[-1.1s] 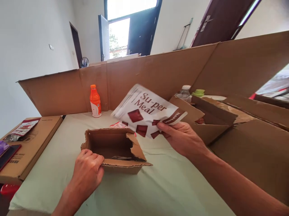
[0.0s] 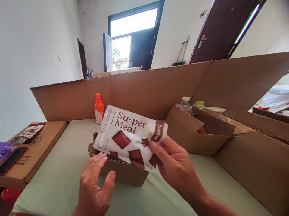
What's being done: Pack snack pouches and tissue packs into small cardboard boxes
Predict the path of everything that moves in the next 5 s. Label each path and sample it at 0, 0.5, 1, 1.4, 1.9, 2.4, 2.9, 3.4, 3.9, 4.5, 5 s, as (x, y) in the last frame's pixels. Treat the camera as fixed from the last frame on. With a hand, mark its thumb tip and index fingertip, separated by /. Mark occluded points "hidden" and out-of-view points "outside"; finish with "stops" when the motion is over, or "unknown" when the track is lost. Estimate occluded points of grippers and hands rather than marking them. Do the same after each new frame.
small cardboard box with torn flaps: (123, 170) (123, 170) (123, 170) (123, 170) (123, 170) (123, 170) (123, 170) (114, 158) (123, 162) (123, 164) (122, 165)
white Super Meal pouches: (130, 137) (123, 169) (143, 192) (138, 196) (138, 201) (136, 203) (137, 203) (152, 170) (127, 140) (118, 152) (117, 156)
left hand: (110, 173)/(110, 161) (108, 178)/(114, 171) (123, 181)/(131, 189) (128, 187)/(133, 184) (132, 206)/(140, 203) (118, 179)/(132, 182) (120, 173)/(125, 183) (106, 159)/(114, 163) (111, 163)/(109, 160) (103, 170)/(107, 168) (100, 175)/(106, 172)
right hand: (148, 141)/(140, 137) (158, 169)/(145, 163) (152, 178)/(141, 176) (152, 197)/(133, 190) (156, 200)/(135, 193) (160, 210)/(134, 200) (161, 211)/(135, 201) (149, 160)/(140, 153) (132, 139)/(137, 149) (128, 145)/(128, 153) (126, 151)/(123, 155)

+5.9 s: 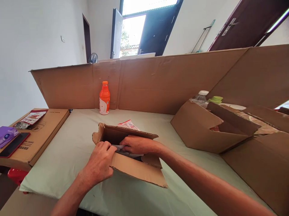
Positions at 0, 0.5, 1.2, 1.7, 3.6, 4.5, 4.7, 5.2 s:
small cardboard box with torn flaps: (128, 157) (127, 156) (127, 150) (127, 151) (127, 156) stops
red and white snack packet: (129, 125) (129, 125) (129, 125) (129, 125) (155, 143) (189, 140) (177, 136) (115, 146)
left hand: (105, 164)/(115, 156) (105, 168)/(116, 150) (105, 164)/(117, 149) (106, 167)/(117, 151) (106, 170)/(117, 157) (107, 170)/(118, 157) (108, 170)/(118, 157) (109, 169)/(118, 157)
right hand: (125, 148)/(126, 155) (131, 141)/(124, 142) (141, 135)/(137, 129) (134, 139)/(134, 131) (154, 143)/(156, 140) (203, 138)/(197, 136) (186, 134)/(186, 135) (124, 141)/(117, 141)

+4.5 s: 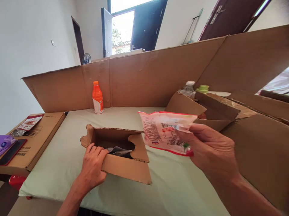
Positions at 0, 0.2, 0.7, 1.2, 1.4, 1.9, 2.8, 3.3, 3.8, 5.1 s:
small cardboard box with torn flaps: (118, 154) (119, 153) (118, 154) (118, 153) (118, 153) (117, 156) (118, 153) (118, 153) (118, 152) (118, 146)
red and white snack packet: (166, 132) (153, 130) (107, 145) (109, 144) stops
left hand: (101, 169)/(110, 155) (101, 168)/(110, 155) (102, 167)/(110, 155) (103, 165)/(110, 154) (102, 165)/(110, 154) (103, 169)/(111, 157) (103, 166)/(111, 154) (103, 165)/(111, 154) (103, 164)/(111, 152) (92, 160)/(93, 148)
right hand: (177, 129)/(176, 128) (161, 127)/(163, 128) (114, 139)/(109, 139) (119, 146)/(120, 148) (121, 146)/(123, 148) (126, 150)/(122, 151) (126, 145)/(123, 150) (127, 146)/(123, 149) (126, 144)/(123, 147) (129, 137)/(125, 125)

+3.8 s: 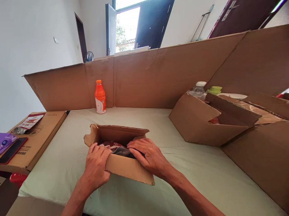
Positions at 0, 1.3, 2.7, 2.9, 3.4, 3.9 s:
small cardboard box with torn flaps: (121, 155) (120, 148) (123, 140) (122, 142) (126, 143) (202, 157)
left hand: (105, 167)/(113, 155) (94, 163)/(94, 150) (97, 145)/(102, 138) (97, 144)/(103, 139) (96, 142)/(101, 139) (106, 155)/(103, 145)
right hand: (130, 148)/(126, 150) (134, 140)/(129, 126) (142, 146)/(133, 141) (138, 159)/(130, 142) (132, 156)/(124, 137) (189, 166)/(186, 149)

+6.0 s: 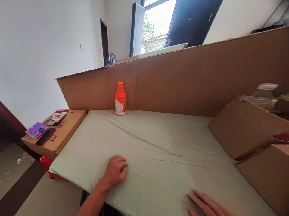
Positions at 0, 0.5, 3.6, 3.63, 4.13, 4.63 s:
small cardboard box with torn flaps: (269, 177) (269, 177) (269, 177) (269, 177) outside outside
left hand: (130, 169)/(128, 165) (128, 167)/(128, 165) (220, 206)/(261, 199) (232, 205)/(284, 200) (285, 187)/outside outside

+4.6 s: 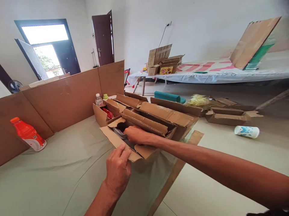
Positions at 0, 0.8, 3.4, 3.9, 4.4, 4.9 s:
small cardboard box with torn flaps: (129, 139) (146, 148) stops
white Super Meal pouches: (123, 136) (92, 144) (43, 173) stops
cardboard box with red snack packs: (106, 113) (106, 113) hidden (105, 122) (102, 121) (78, 157)
left hand: (122, 160)/(132, 152) (99, 191)/(102, 175) (91, 207)/(95, 193) (91, 206)/(95, 193) (90, 205)/(94, 194) (66, 185)/(56, 170)
right hand: (122, 139)/(125, 137) (99, 139)/(102, 146) unknown

